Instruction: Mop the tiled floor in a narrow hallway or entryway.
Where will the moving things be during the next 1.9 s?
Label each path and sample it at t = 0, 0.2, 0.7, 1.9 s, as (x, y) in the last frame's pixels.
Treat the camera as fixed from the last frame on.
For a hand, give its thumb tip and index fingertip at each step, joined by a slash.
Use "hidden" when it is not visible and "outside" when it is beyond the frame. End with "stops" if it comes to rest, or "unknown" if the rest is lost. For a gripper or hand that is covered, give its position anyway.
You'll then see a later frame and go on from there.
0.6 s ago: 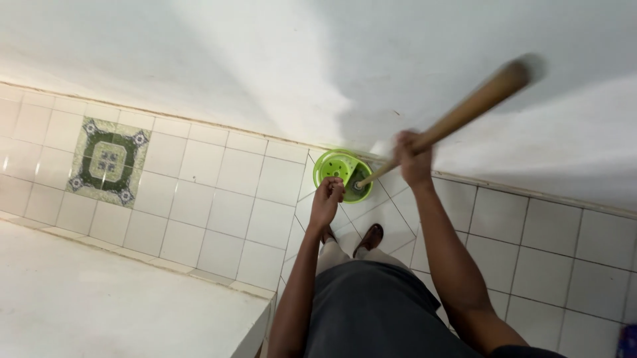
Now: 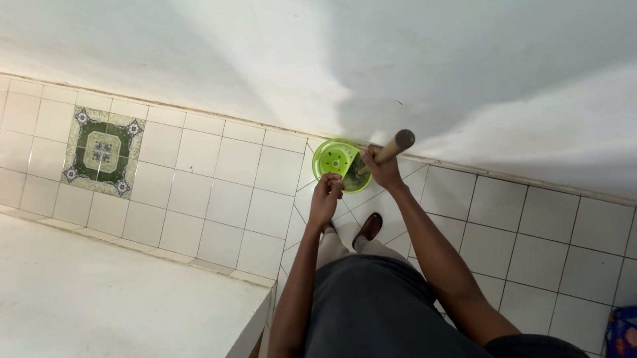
wooden-handled mop: (380, 157) (391, 156) (393, 174) (410, 131)
left hand: (341, 182)/(342, 180) (345, 178)/(345, 176) (400, 184)/(395, 171) (440, 144)/(428, 142)
right hand: (363, 152)/(373, 164) (369, 152)/(378, 163) (389, 172)/(379, 172) (395, 135)/(394, 124)

